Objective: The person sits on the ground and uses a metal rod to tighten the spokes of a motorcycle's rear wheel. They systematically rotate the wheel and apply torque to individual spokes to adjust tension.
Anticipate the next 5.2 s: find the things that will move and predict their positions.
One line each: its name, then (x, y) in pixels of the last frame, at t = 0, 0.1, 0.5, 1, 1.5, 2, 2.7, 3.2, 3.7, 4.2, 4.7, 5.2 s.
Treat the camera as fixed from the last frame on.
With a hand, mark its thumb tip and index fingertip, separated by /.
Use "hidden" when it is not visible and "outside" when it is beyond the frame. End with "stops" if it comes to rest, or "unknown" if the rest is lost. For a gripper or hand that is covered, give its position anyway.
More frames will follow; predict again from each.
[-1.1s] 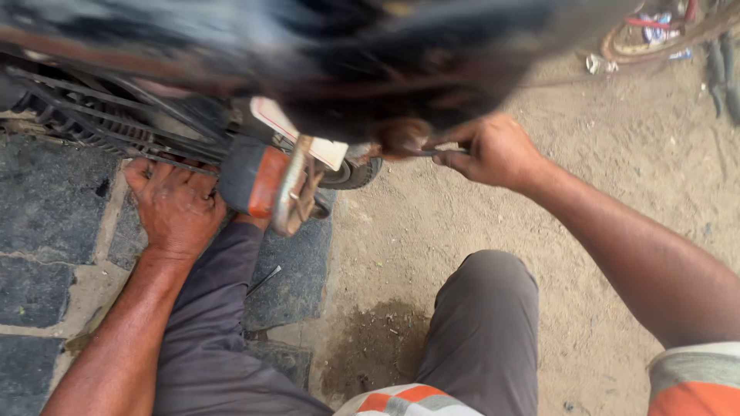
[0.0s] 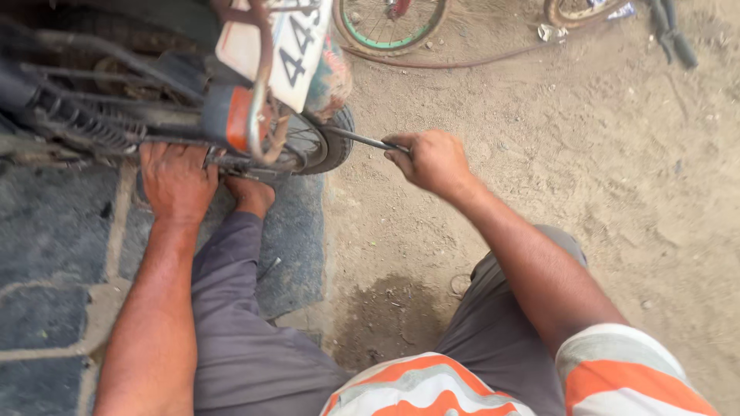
metal rod: (368, 141) (374, 134) (372, 142) (374, 111) (361, 135) (362, 134) (332, 161) (306, 179) (279, 194) (284, 190) (289, 194) (291, 188)
left hand: (215, 153)/(204, 148) (209, 159)/(201, 153) (200, 163)/(190, 165) (215, 162)/(194, 156) (202, 177)/(192, 184) (207, 162)/(200, 152) (218, 152)/(202, 151) (215, 159)/(203, 160) (213, 164)/(206, 152) (230, 165)/(190, 152) (192, 158)/(138, 156) (158, 155)/(116, 166)
right hand: (389, 157)/(390, 145) (393, 146)/(390, 134) (392, 156)/(391, 145) (389, 113)/(386, 103) (376, 147)/(378, 141) (371, 148)/(377, 143) (338, 183)/(329, 185) (293, 206)/(299, 202) (260, 194)/(275, 193) (266, 196)/(276, 185) (270, 204)/(278, 199) (277, 199)/(290, 181)

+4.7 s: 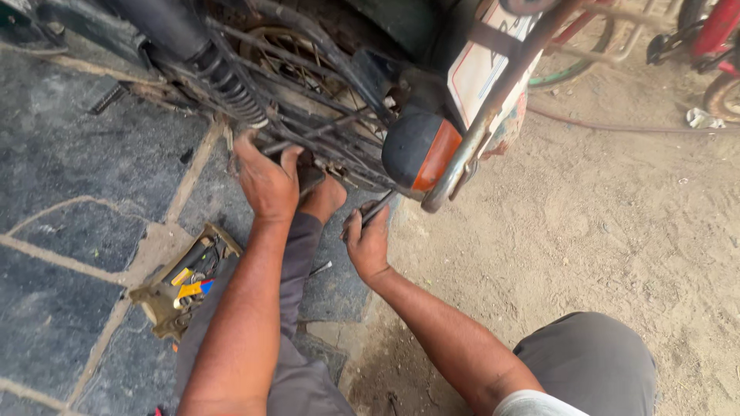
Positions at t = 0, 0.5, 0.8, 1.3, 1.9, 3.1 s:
metal rod: (375, 209) (377, 203) (416, 202) (449, 203) (493, 209) (497, 176)
left hand: (298, 144)/(250, 128) (266, 130)/(224, 129) (258, 128)/(260, 128) (236, 126)/(246, 122) (404, 199)/(395, 186) (425, 136)/(409, 104)
right hand: (352, 212)/(361, 211) (359, 209)/(378, 194) (413, 210)/(415, 202) (469, 225)/(465, 224) (510, 239)/(506, 217) (527, 192)/(524, 178)

